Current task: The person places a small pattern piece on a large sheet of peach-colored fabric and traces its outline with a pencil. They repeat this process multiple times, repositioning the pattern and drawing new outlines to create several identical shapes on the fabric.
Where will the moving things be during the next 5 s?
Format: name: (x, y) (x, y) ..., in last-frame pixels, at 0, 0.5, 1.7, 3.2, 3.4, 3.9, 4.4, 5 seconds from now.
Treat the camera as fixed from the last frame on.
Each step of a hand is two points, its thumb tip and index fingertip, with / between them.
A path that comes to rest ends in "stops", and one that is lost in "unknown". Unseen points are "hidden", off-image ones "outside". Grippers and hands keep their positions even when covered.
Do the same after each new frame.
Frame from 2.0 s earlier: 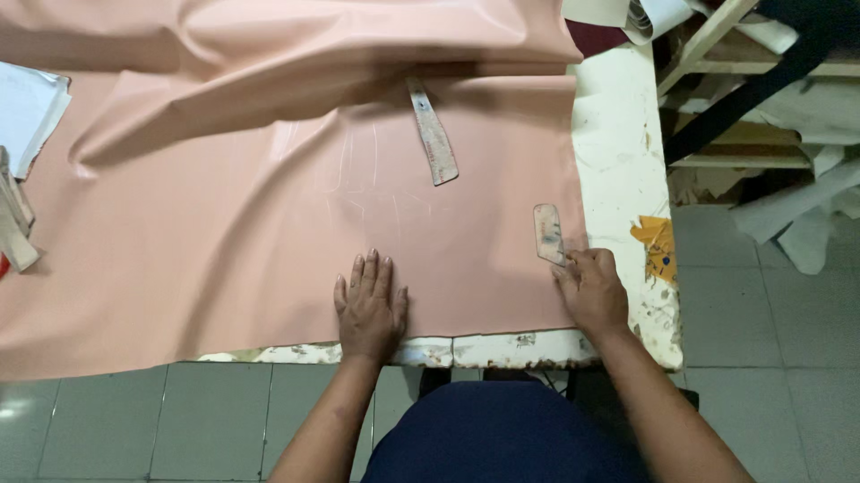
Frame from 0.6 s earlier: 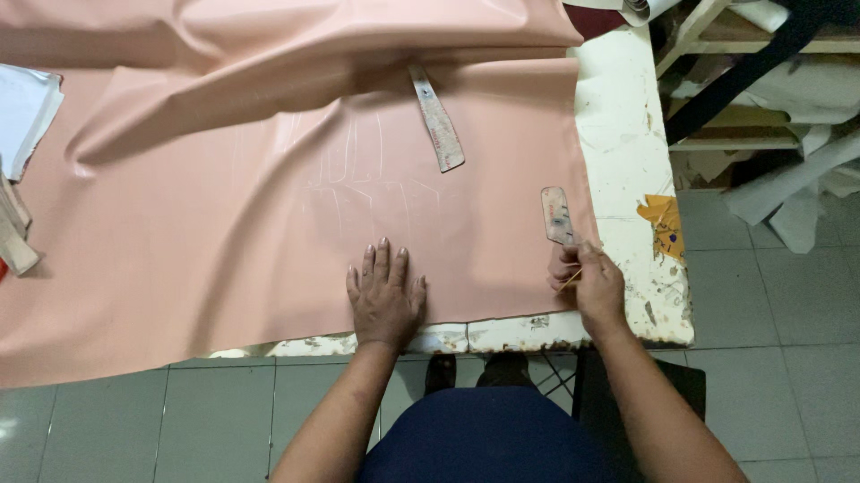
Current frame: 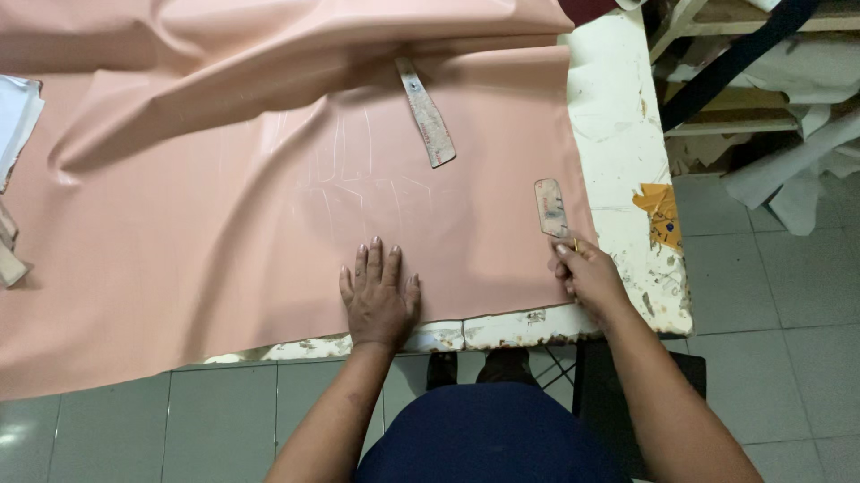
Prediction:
thin yellow pencil: (575, 246) (597, 257) (593, 236) (532, 251) (508, 253) (496, 246) hidden hidden
left hand: (413, 279)/(395, 248) (414, 280)/(394, 249) (414, 282)/(394, 251) (420, 281)/(400, 249) (421, 280)/(402, 249) (422, 281)/(402, 249) (416, 284)/(397, 251) (395, 286)/(378, 254)
right hand: (560, 249)/(551, 245) (630, 229)/(594, 246) (564, 235)/(571, 233) (510, 256)/(512, 254) (491, 259)/(492, 257) (480, 248)/(481, 246) (577, 274)/(562, 263) (548, 263)/(547, 245)

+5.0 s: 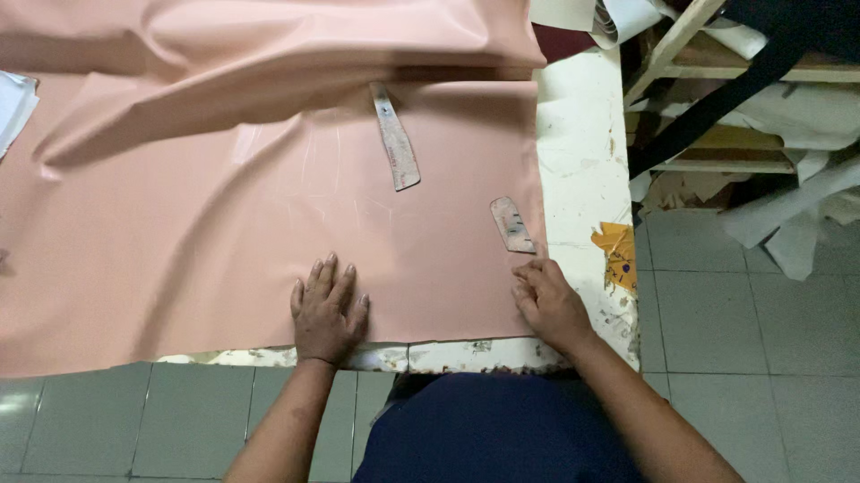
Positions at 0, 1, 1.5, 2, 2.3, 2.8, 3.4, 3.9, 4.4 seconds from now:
small notched cardboard pattern piece: (511, 225) (535, 261) (530, 215) (527, 211) (527, 213) (527, 210) (512, 210) stops
thin yellow pencil: hidden hidden (573, 226) (567, 227) (571, 226) (573, 216) (541, 229) (539, 240) (536, 241)
large peach fabric sheet: (266, 188) (273, 200) (284, 199) stops
left hand: (364, 299)/(351, 266) (350, 339)/(338, 308) (457, 287)/(462, 260) (446, 244)/(453, 223) (344, 292)/(344, 277) (346, 322)/(341, 306) (371, 300)/(367, 291) (490, 243)/(485, 211) (491, 245)/(490, 217)
right hand: (516, 290)/(518, 271) (530, 239)/(531, 236) (552, 233)/(553, 235) (546, 232)/(552, 225) (550, 232)/(553, 229) (548, 222)/(553, 224) (520, 235)/(524, 234) (529, 241)/(522, 228) (527, 242)/(519, 229)

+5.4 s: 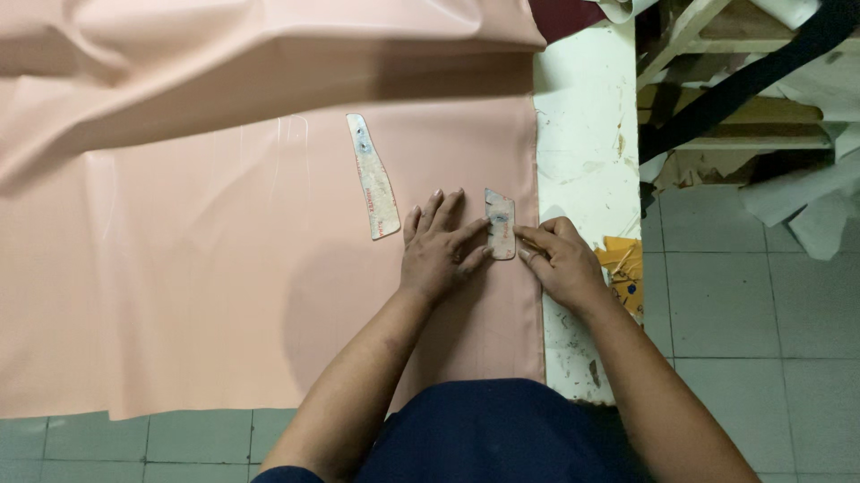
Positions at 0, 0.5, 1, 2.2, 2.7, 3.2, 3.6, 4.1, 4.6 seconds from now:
thin yellow pencil: (533, 246) (531, 247) (533, 248) (534, 248) (534, 247) (536, 243) (556, 206) (512, 227) (510, 220)
left hand: (486, 252)/(485, 222) (486, 252)/(483, 222) (487, 252)/(482, 221) (486, 253)/(483, 223) (488, 252)/(484, 221) (497, 268)/(504, 250) (513, 288)/(511, 259) (514, 295)/(511, 263) (523, 279)/(507, 242)
right hand: (521, 251)/(517, 229) (519, 253)/(513, 229) (522, 254)/(518, 233) (520, 257)/(518, 233) (521, 256)/(519, 232) (523, 255)/(523, 230) (561, 196)/(552, 202) (500, 241)/(502, 236) (500, 226)/(504, 223)

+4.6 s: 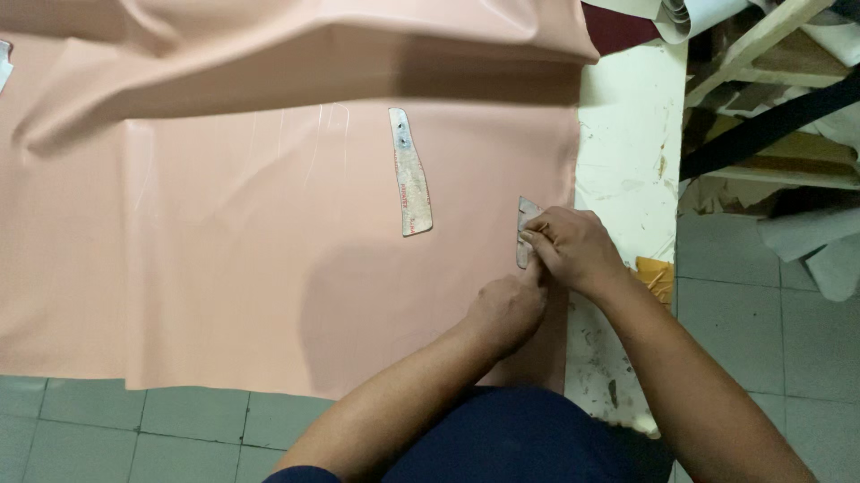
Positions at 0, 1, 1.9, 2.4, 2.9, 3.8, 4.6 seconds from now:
small notched cardboard pattern piece: (531, 232) (528, 229) (532, 233) (532, 234) (532, 233) (531, 235) (494, 236)
thin yellow pencil: (536, 229) (539, 206) (570, 204) (566, 260) (535, 268) (579, 223) (530, 256)
left hand: (541, 291)/(527, 251) (526, 269)/(537, 257) (516, 257)/(525, 248) (515, 254)/(518, 246) (513, 260)/(513, 250) (514, 260)/(513, 250) (477, 255)/(476, 227)
right hand: (525, 235)/(529, 233) (529, 207)/(531, 207) (554, 207)/(557, 204) (553, 261)/(554, 259) (526, 268)/(528, 265) (570, 231)/(557, 237) (527, 265)/(519, 244)

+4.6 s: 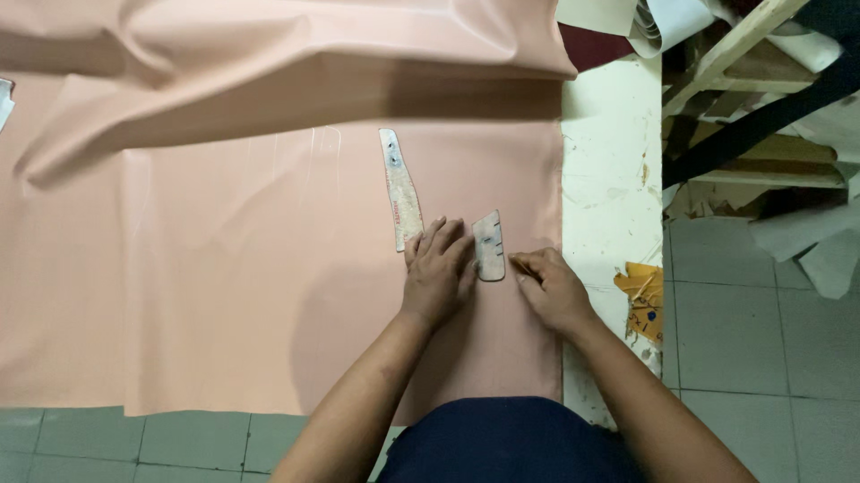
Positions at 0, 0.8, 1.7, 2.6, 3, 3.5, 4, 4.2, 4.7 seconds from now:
thin yellow pencil: (524, 266) (518, 276) (516, 276) (517, 274) (506, 222) (483, 224) (495, 202) (518, 196) (520, 211)
left hand: (472, 266)/(469, 239) (472, 264)/(470, 237) (472, 263)/(471, 235) (474, 270)/(484, 257) (502, 295)/(489, 256) (503, 292)/(488, 257) (489, 271)/(490, 266) (482, 269)/(488, 263) (482, 277)/(488, 257)
right hand: (522, 275)/(512, 254) (514, 285)/(502, 260) (513, 290)/(502, 257) (510, 283)/(507, 256) (498, 227)/(497, 229) (475, 230)/(479, 231) (487, 207)/(490, 206) (508, 197)/(512, 197) (509, 215)/(512, 210)

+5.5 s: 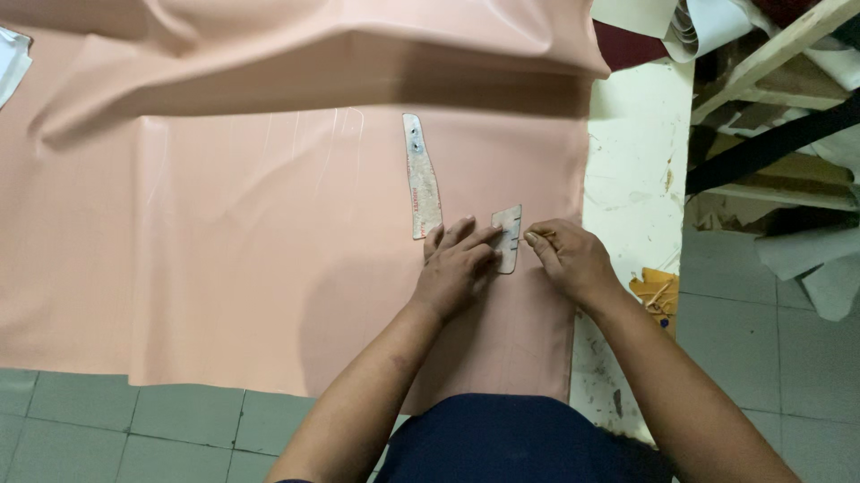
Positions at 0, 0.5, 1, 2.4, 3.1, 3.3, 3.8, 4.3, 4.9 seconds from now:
small notched cardboard pattern piece: (507, 239) (505, 239) (507, 237) (505, 239) (527, 232) (532, 233) (493, 241) (476, 247) (474, 245)
thin yellow pencil: (542, 233) (542, 249) (508, 271) (534, 237) (548, 246) (552, 249) (509, 256) (505, 269) (502, 278)
long tapered cardboard pattern piece: (422, 178) (422, 178) (422, 178) (422, 178) (394, 179) stops
left hand: (494, 268)/(495, 257) (490, 271)/(495, 258) (490, 264)/(495, 258) (492, 268)/(492, 250) (427, 259)/(424, 223) (426, 260)/(423, 223) (447, 268)/(448, 237) (459, 272)/(461, 231) (459, 269)/(460, 233)
right hand: (529, 238)/(532, 233) (529, 253)/(529, 247) (503, 275)/(505, 270) (535, 246)/(531, 240) (516, 257)/(549, 243) (523, 255)/(554, 245) (491, 264)/(504, 249) (492, 277)/(497, 249) (490, 283)/(490, 260)

